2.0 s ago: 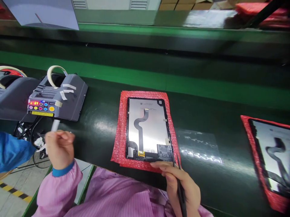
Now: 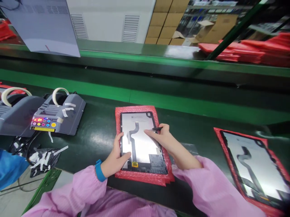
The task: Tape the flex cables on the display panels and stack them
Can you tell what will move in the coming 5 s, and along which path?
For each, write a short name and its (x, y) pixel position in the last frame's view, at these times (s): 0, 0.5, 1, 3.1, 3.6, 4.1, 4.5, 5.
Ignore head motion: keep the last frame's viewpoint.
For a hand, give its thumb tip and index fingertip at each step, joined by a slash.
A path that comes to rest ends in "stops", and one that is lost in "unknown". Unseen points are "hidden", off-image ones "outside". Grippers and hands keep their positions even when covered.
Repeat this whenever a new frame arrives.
stack of display panels in red bubble wrap: (142, 143) (131, 103) (99, 83) stops
black tweezers: (156, 129) (149, 93) hidden hidden hidden hidden hidden hidden
left hand: (129, 153)/(123, 134) (112, 121)/(109, 110) (112, 124)/(117, 118) unknown
right hand: (144, 131)/(158, 127) (135, 90)/(148, 87) (147, 67)/(148, 70) unknown

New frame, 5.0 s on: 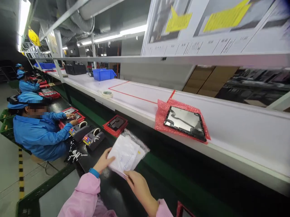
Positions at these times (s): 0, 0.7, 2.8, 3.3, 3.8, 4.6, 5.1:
clear plastic bag with white contents: (128, 154) (119, 175) (107, 182) (119, 194) (137, 202) (124, 130) (195, 131)
yellow tape film sheet: hidden hidden hidden (122, 203) (142, 208) hidden hidden
left hand: (115, 152)/(114, 148) (115, 179)/(114, 174) (114, 189)/(111, 183) (120, 195)/(119, 192) (132, 196)/(129, 191) (125, 123)/(123, 119) unknown
right hand: (125, 178)/(122, 177) (122, 178)/(124, 174) (108, 183)/(108, 182) (119, 190)/(120, 189) (145, 207)/(143, 196) unknown

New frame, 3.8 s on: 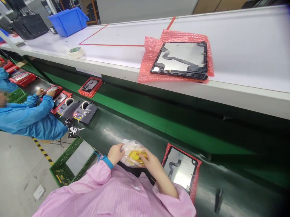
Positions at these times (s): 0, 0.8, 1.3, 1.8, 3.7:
clear plastic bag with white contents: (132, 153) (93, 98) (182, 71) outside hidden
left hand: (127, 150)/(125, 147) (78, 87)/(84, 83) unknown

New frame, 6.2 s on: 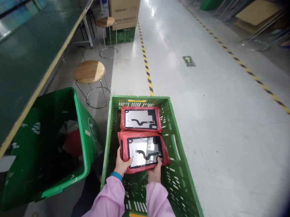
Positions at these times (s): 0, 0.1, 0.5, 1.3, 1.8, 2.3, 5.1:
thick stack of display panels in red bubble wrap: (144, 152) (145, 154) (166, 199) hidden hidden hidden hidden
left hand: (134, 158)/(122, 146) (134, 164)/(122, 147) outside/(108, 176) unknown

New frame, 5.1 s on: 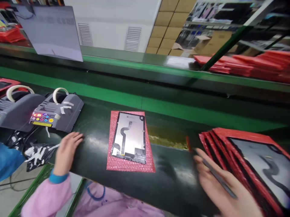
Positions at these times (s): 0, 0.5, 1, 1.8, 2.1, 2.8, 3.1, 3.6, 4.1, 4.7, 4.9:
black tweezers: hidden (183, 149) (183, 148) (178, 154) (160, 158) (163, 156) (168, 144) (168, 144) (148, 174) (144, 171) (148, 171)
gray tape dispenser: (58, 111) (59, 110) (61, 112) (68, 114) stops
white tape strip: hidden hidden hidden (68, 137) (68, 137) (68, 137) (68, 137) (68, 137) (69, 137) (97, 152) (108, 154)
left hand: (74, 137)/(74, 135) (54, 128)/(56, 137) (53, 125)/(37, 121) (86, 125)/(46, 126) (84, 145)/(49, 143) (115, 165)/(112, 140) (122, 169)/(124, 150) (124, 167)/(125, 149) (61, 140)/(69, 143) (94, 157)/(97, 161) (113, 167)/(115, 159)

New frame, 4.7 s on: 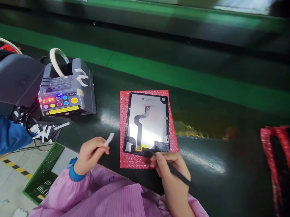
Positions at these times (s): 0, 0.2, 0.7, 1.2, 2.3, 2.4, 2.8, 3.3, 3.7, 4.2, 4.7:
black tweezers: (172, 170) (180, 172) (167, 170) (167, 171) (199, 162) (185, 135) (154, 121) (205, 146) hidden hidden outside
white tape strip: (109, 140) (122, 142) (131, 145) (130, 147) (156, 153) (152, 131) (136, 125) hidden hidden hidden hidden
display panel on red bubble wrap: hidden hidden hidden hidden hidden hidden hidden outside outside outside (185, 133)
left hand: (106, 147)/(108, 150) (128, 158)/(131, 149) (133, 156)/(138, 147) (132, 156)/(138, 149) (138, 170)/(153, 177) (137, 169)/(152, 182) (123, 137)/(135, 130) (130, 138)/(140, 134) outside outside (209, 158)/(189, 143)
right hand: (157, 154)/(161, 163) (163, 155)/(169, 166) (150, 154)/(154, 164) (148, 154)/(152, 164) (154, 146)/(181, 152) (149, 131)/(172, 132) (134, 119)/(150, 120) (188, 129)/(199, 138) outside outside unknown

